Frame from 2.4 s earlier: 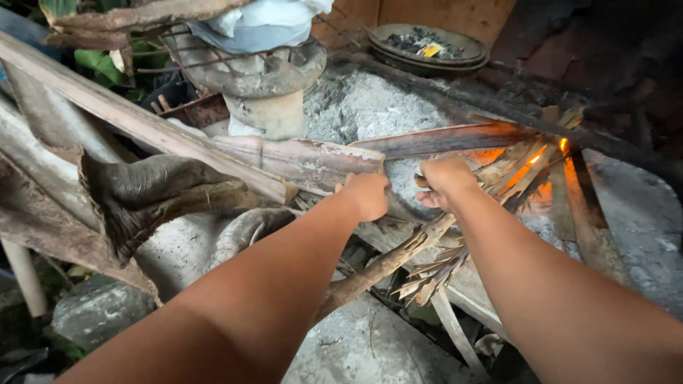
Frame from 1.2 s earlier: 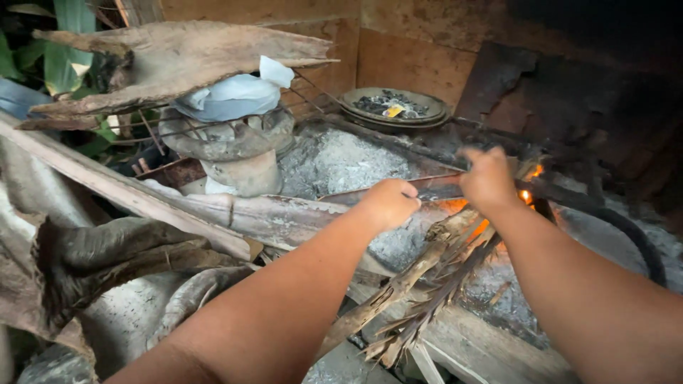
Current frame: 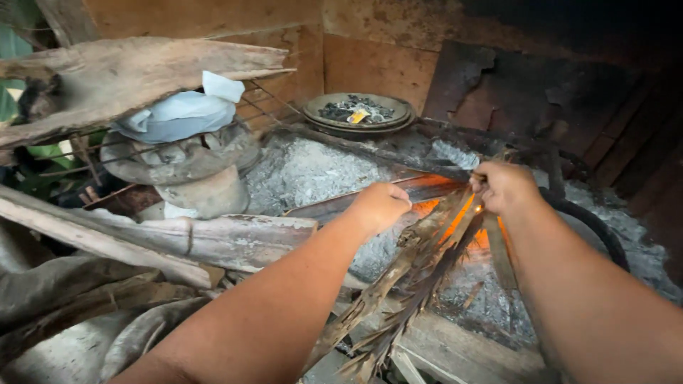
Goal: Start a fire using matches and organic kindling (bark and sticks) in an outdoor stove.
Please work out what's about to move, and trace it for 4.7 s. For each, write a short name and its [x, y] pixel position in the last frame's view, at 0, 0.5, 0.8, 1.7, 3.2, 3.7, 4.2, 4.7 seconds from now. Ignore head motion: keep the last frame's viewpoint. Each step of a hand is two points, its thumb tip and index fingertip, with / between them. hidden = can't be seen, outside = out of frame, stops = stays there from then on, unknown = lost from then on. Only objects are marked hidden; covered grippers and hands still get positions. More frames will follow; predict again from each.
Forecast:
long wooden plank: [64, 226] [64, 226] [64, 226] [64, 226] [54, 225] outside outside [333, 332]
small strip of bark: [461, 175] [505, 149] [493, 156] hidden hidden hidden hidden hidden
left hand: [409, 205]/[407, 204] [425, 189]/[426, 193] [423, 184]/[425, 188] [400, 184]/[397, 186] [80, 264]/[68, 250] [23, 224]/outside outside [302, 229]/[217, 151]
right hand: [475, 168]/[477, 167] [519, 144]/[521, 139] [510, 150]/[510, 145] [450, 123]/[452, 120] [210, 248]/[194, 226] [215, 274]/[178, 249] [276, 311]/[238, 273] outside/[432, 353]

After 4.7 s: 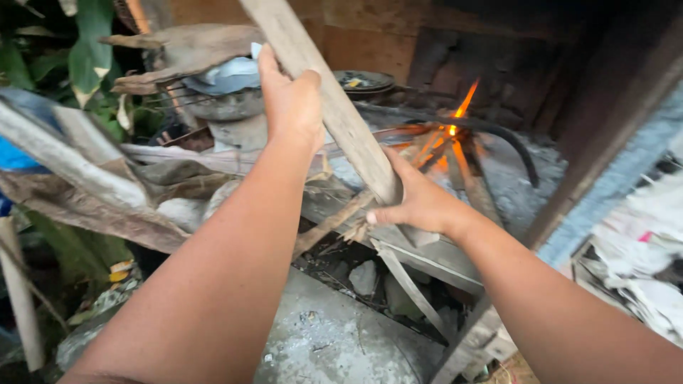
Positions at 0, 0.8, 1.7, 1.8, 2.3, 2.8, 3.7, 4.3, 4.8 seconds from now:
long wooden plank: [331, 107] [468, 183] [509, 257] [514, 254] [510, 223] [508, 202] [511, 178] [503, 166] [500, 164]
left hand: [315, 74]/[275, 37] [441, 144]/[417, 124] [455, 178]/[436, 152] [450, 180]/[439, 163] [430, 179]/[425, 166] [443, 168]/[437, 156] [431, 181]/[421, 165] [432, 188]/[425, 168] [433, 188]/[423, 170]
right hand: [373, 223]/[380, 146] [479, 228]/[514, 181] [533, 312]/[578, 283] [533, 302]/[574, 282] [520, 262]/[560, 251] [512, 235]/[548, 217] [511, 209]/[542, 187] [499, 201]/[528, 173] [496, 205]/[525, 170]

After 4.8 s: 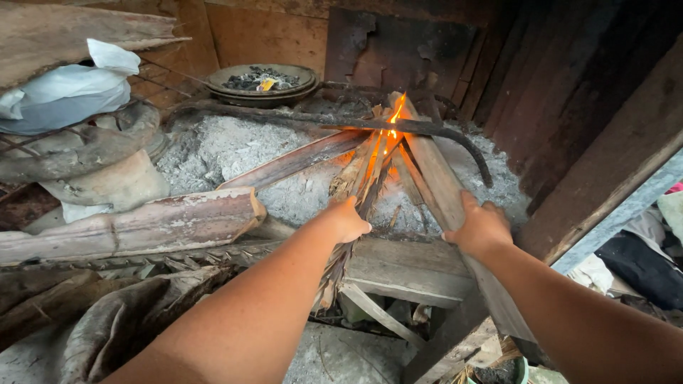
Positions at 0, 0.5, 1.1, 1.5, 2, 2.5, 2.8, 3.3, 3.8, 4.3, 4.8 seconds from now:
long wooden plank: [457, 217] [452, 216] [453, 213] [453, 216] [456, 218] [457, 217] [431, 155] stops
brown palm frond base with short stalk: [48, 299] [48, 299] [48, 299] [48, 299] [48, 299] [48, 299] [48, 299] [48, 299] [48, 299] outside outside
left hand: [369, 229]/[351, 202] [367, 226]/[348, 198] [364, 229]/[344, 199] [368, 229]/[349, 200] [370, 229]/[352, 201] [368, 229]/[351, 200] [358, 217]/[334, 186] [219, 172]/[181, 138] outside outside outside
right hand: [444, 238]/[466, 189] [443, 238]/[463, 188] [442, 239]/[461, 188] [443, 240]/[461, 189] [445, 241]/[463, 190] [441, 242]/[465, 192] [421, 221]/[439, 180] [224, 192]/[217, 151] outside outside/[10, 287] [46, 337]/[65, 297]

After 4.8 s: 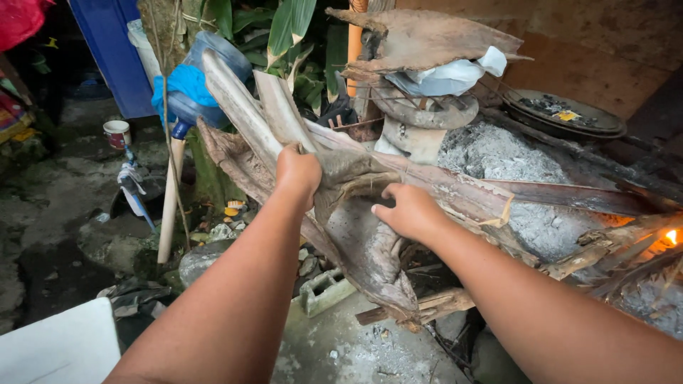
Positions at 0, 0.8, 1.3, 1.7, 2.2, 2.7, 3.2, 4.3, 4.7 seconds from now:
brown palm frond base with short stalk: [331, 162] [320, 147] [324, 158] [416, 184] [576, 253] [621, 272] [607, 264] [618, 288] [634, 268]
left hand: [312, 157]/[304, 141] [292, 154]/[277, 129] [285, 177]/[273, 138] [396, 249]/[385, 177] [630, 341]/[640, 276] [668, 285]/[648, 242] [616, 226]/[594, 209] [670, 291]/[639, 251] [669, 278]/[641, 237]
right hand: [374, 210]/[386, 196] [402, 190]/[406, 187] [442, 189]/[443, 186] [582, 229]/[564, 227] outside/[679, 329] outside outside outside outside

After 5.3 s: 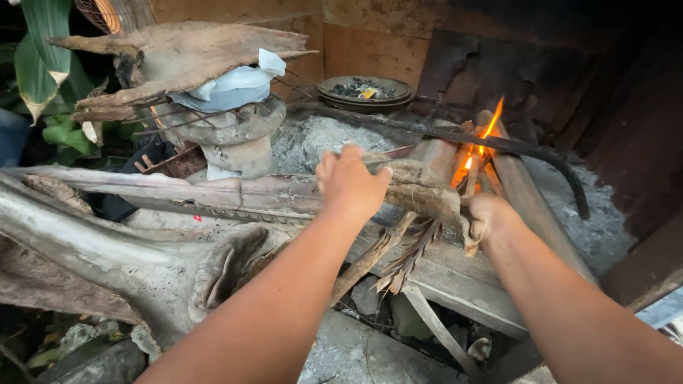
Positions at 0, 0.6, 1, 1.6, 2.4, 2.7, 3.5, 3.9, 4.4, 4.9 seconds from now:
brown palm frond base with short stalk: [414, 176] [414, 171] [416, 163] [399, 142] [390, 144] [393, 149] [391, 144] [383, 142] [373, 148] [372, 150]
left hand: [388, 174]/[358, 151] [405, 172]/[338, 158] [401, 163]/[343, 143] [389, 141]/[343, 122] [372, 136]/[337, 125] [372, 127]/[320, 142] [383, 123]/[383, 132] [373, 121]/[373, 131] [371, 133]/[364, 144] [361, 139]/[356, 142]
right hand: [455, 198]/[446, 195] [451, 196]/[440, 194] [447, 186]/[432, 182] [426, 152]/[409, 146] [413, 148]/[406, 145] [407, 149]/[405, 146] [413, 150]/[405, 146] [405, 149]/[399, 146] [391, 151]/[385, 149] [401, 156]/[397, 159]

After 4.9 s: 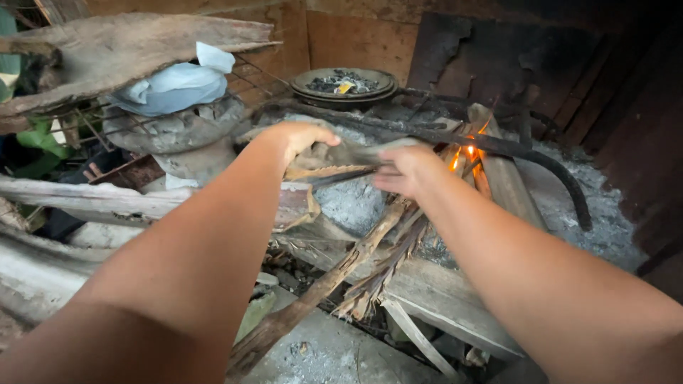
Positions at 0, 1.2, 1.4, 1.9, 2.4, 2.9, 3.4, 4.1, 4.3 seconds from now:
long wooden plank: [523, 211] [499, 226] [503, 229] [509, 239] [507, 239] [491, 250] stops
brown palm frond base with short stalk: [341, 157] [346, 162] [345, 155] [355, 161] [349, 160] [332, 143] stops
pale palm frond base with long stalk: [53, 272] [53, 272] [53, 272] [53, 272] [53, 272] [53, 272] [53, 272] [94, 291] [94, 292]
left hand: [337, 140]/[333, 144] [334, 147]/[328, 152] [332, 136]/[324, 144] [349, 142]/[341, 151] [338, 145]/[336, 150] [341, 121]/[319, 108] [288, 145]/[274, 111] [67, 292]/[37, 285] [64, 307]/[44, 308]
right hand: [383, 157]/[380, 159] [479, 184]/[490, 189] [485, 196]/[494, 197] [481, 191]/[498, 197] [479, 193]/[498, 192] [462, 181]/[474, 169] [334, 120]/[327, 104] [164, 259]/[175, 233] [158, 269]/[176, 241]

